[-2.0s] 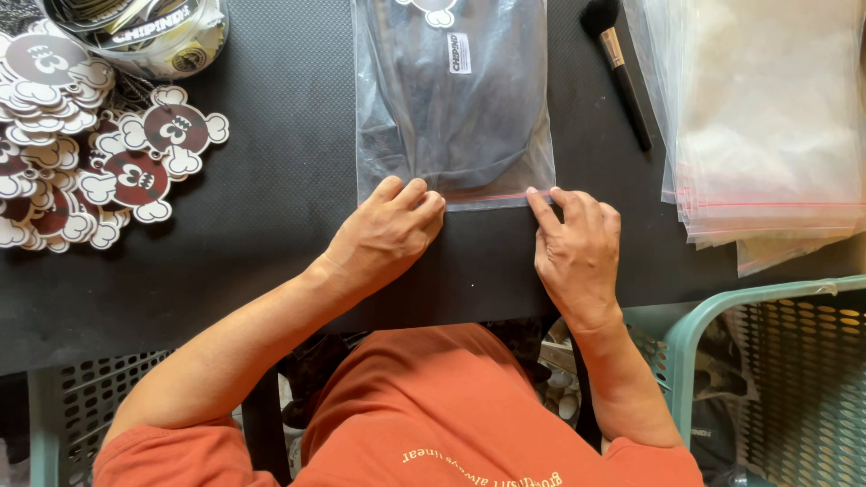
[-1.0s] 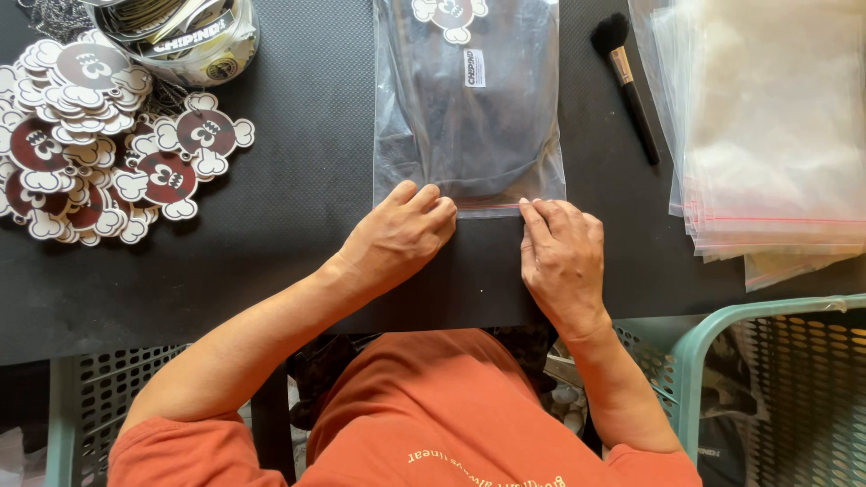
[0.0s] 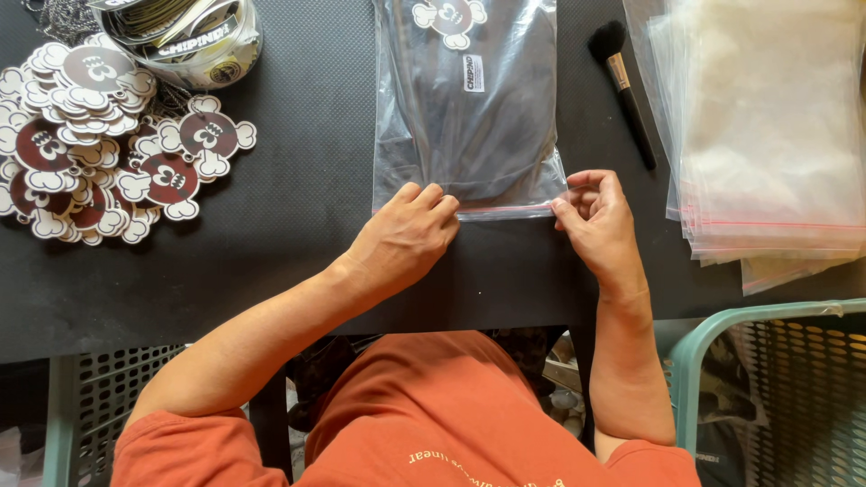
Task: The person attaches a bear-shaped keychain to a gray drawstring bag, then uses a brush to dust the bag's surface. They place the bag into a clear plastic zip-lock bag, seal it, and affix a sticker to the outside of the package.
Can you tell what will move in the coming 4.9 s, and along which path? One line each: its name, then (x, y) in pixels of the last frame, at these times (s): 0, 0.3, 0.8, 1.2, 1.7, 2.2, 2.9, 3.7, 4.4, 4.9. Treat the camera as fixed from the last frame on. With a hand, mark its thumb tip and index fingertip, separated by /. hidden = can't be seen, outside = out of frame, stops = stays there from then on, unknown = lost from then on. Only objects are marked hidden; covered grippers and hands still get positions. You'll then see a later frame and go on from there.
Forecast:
left hand: (443, 224)/(443, 224) (475, 228)/(457, 219) (532, 208)/(528, 208) (530, 208)/(526, 210) (517, 207)/(514, 205) (513, 209)/(510, 210) (496, 224)/(500, 218) stops
right hand: (560, 204)/(573, 181) (559, 203)/(576, 182) (559, 198)/(571, 190) (543, 217)/(548, 200) (548, 205)/(550, 200) (556, 209)/(555, 207) (576, 219)/(562, 206) (571, 225)/(560, 212) (565, 230)/(551, 209) (561, 195)/(569, 206)

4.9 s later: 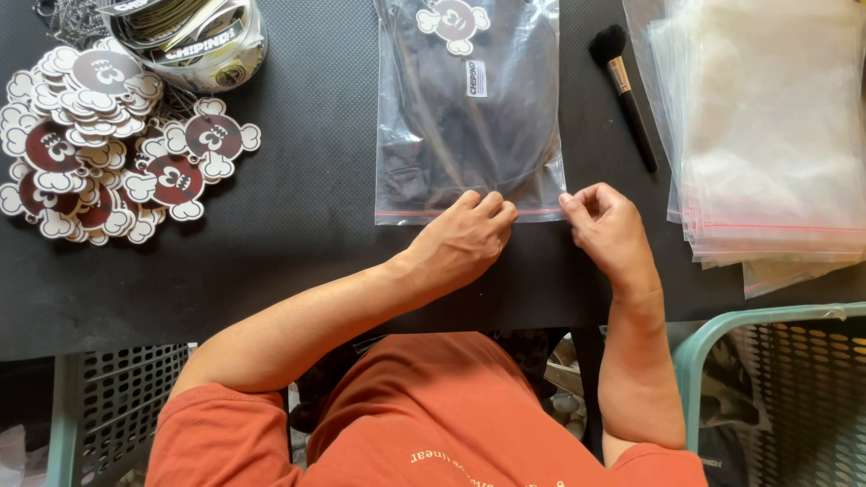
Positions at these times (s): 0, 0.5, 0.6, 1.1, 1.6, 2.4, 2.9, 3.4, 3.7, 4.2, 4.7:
left hand: (498, 229)/(501, 221) (498, 229)/(502, 220) (498, 229)/(502, 220) (497, 230)/(502, 220) (499, 228)/(503, 220) (532, 206)/(524, 206) (530, 196)/(521, 195) (550, 203)/(542, 190) (554, 192)/(543, 194) (555, 189)/(542, 195) (536, 199)/(533, 203)
right hand: (563, 196)/(570, 208) (565, 205)/(578, 183) (566, 203)/(579, 182) (559, 197)/(573, 181) (554, 207)/(572, 172) (571, 212)/(575, 189) (564, 190)/(568, 182) (564, 188)/(567, 186) (564, 190)/(568, 189) stops

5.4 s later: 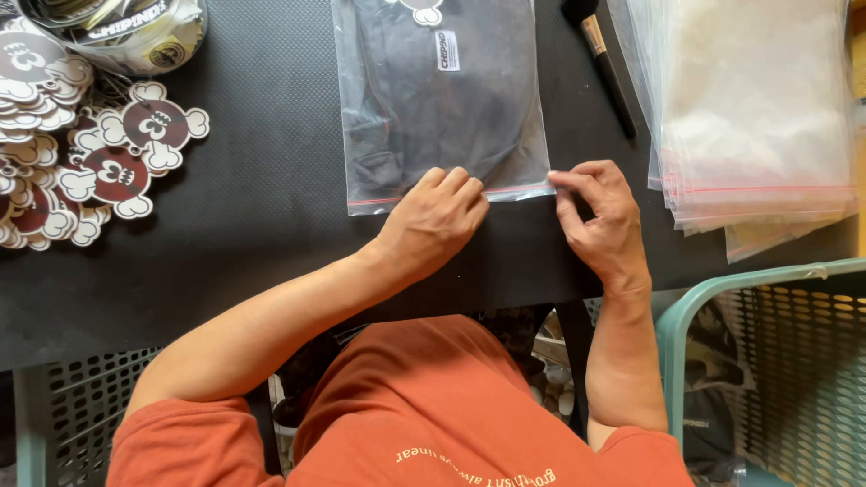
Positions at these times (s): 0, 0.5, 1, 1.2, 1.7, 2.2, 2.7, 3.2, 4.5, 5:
left hand: (477, 200)/(471, 205) (459, 206)/(461, 196) (442, 196)/(439, 201) (443, 201)/(439, 206) (444, 204)/(441, 207) (442, 201)/(440, 209) (445, 207)/(444, 210) (447, 209)/(446, 209) (455, 209)/(457, 202) (453, 210)/(457, 206)
right hand: (560, 188)/(552, 176) (526, 207)/(514, 190) (505, 200)/(502, 188) (504, 198)/(502, 193) (504, 201)/(502, 197) (504, 204)/(503, 197) (505, 206)/(500, 195) (506, 208)/(499, 196) (508, 220)/(487, 197) (509, 213)/(502, 193)

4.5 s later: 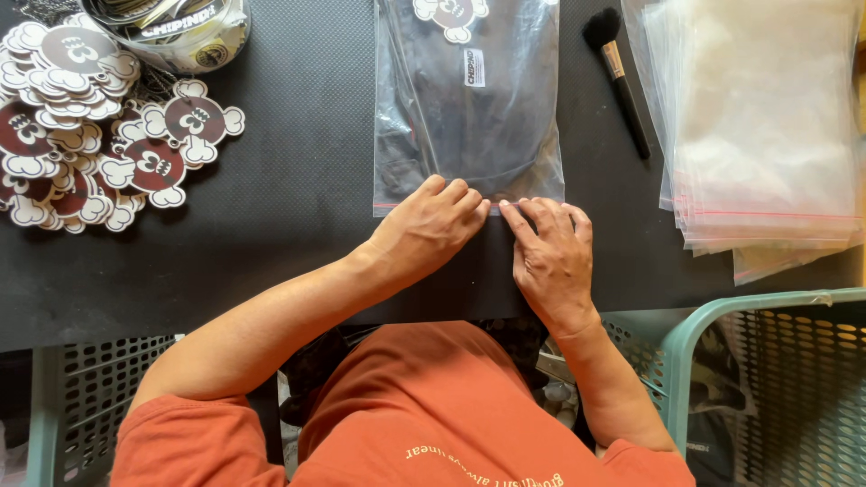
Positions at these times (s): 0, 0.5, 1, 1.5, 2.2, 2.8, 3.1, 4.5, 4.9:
left hand: (473, 217)/(475, 211) (469, 218)/(473, 214) (470, 221)/(473, 215) (467, 221)/(470, 216) (464, 221)/(469, 214) (465, 222)/(470, 214) (464, 224)/(472, 214) (415, 204)/(424, 206) (419, 207)/(425, 216)
right hand: (522, 231)/(503, 207) (524, 224)/(518, 205) (540, 222)/(539, 205) (535, 219)/(537, 203) (519, 223)/(522, 202) (530, 218)/(534, 199) (561, 200)/(577, 180) (488, 218)/(486, 205) (488, 217)/(485, 206)

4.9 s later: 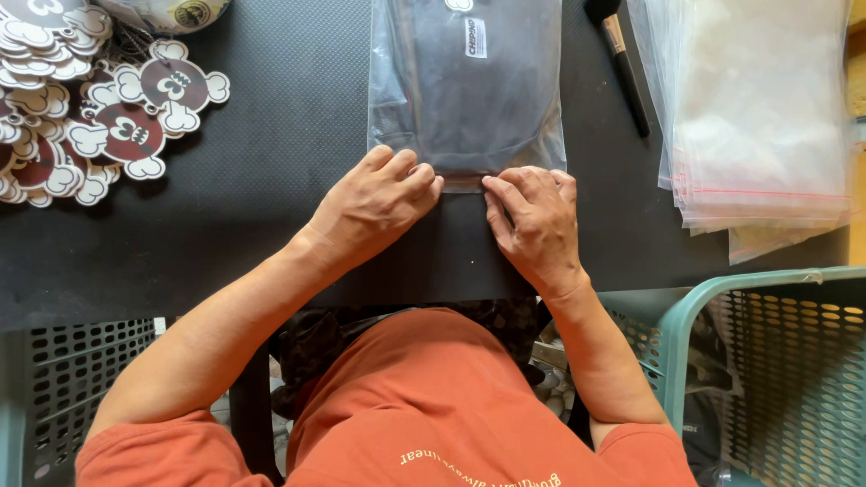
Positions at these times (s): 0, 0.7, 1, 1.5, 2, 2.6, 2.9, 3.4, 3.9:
left hand: (419, 179)/(424, 189) (416, 181)/(423, 193) (417, 183)/(424, 192) (416, 185)/(425, 191) (427, 190)/(434, 192) (438, 193)/(442, 193) (434, 195)/(441, 194) (430, 194)/(438, 194) (401, 187)/(406, 185)
right hand: (488, 192)/(485, 181) (490, 195)/(483, 182) (490, 198)/(473, 178) (488, 201)/(471, 179) (487, 202)/(471, 182) (488, 201)/(465, 180) (499, 204)/(477, 182) (554, 205)/(536, 185) (560, 201)/(542, 184)

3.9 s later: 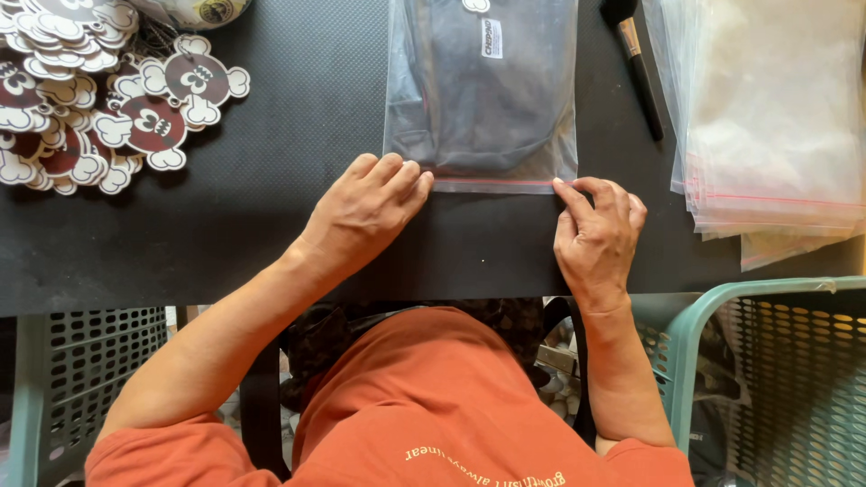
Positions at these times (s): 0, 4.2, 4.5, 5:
clear zip-lock bag containing a gray pouch: (482, 80) (465, 52) (499, 70) (500, 71)
black rectangular sticker with white lettering: hidden outside (497, 187) (488, 151)
left hand: (415, 185)/(421, 183) (428, 167)/(427, 172) (463, 148)/(456, 154) (469, 146)/(467, 150)
right hand: (572, 203)/(554, 185) outside (518, 205)/(517, 201) (478, 150)/(494, 132)

